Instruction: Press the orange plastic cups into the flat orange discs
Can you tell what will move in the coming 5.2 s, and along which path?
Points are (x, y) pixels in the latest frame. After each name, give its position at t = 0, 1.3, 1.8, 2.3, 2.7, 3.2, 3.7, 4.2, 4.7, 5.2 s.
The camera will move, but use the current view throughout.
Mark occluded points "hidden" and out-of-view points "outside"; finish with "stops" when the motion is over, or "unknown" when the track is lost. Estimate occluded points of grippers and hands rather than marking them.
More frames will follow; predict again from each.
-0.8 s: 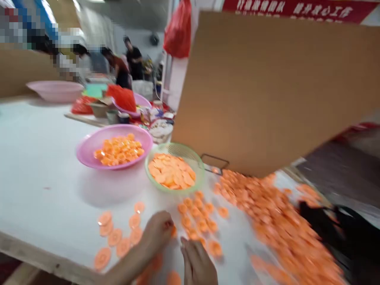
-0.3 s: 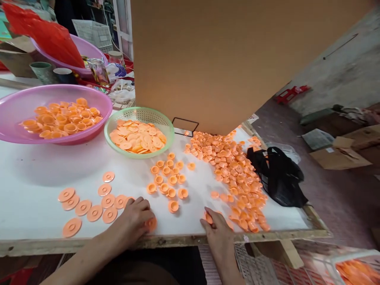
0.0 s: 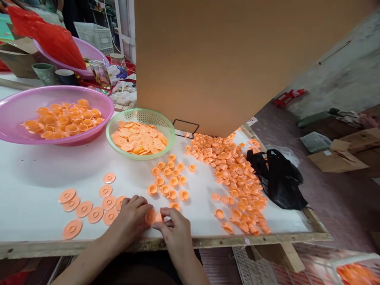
orange plastic cup: (159, 217) hidden hidden (156, 212) (165, 216) (164, 213) (157, 202) stops
flat orange disc: (151, 216) hidden hidden (154, 218) (165, 222) (163, 216) (157, 204) stops
orange plastic cup: (216, 197) (216, 197) (216, 197) (216, 197) (216, 197) (216, 197) (218, 198) (182, 217) (156, 214) (154, 214)
flat orange disc: (133, 211) (133, 211) (133, 211) (133, 211) (133, 211) (133, 211) (133, 211) (150, 218) stops

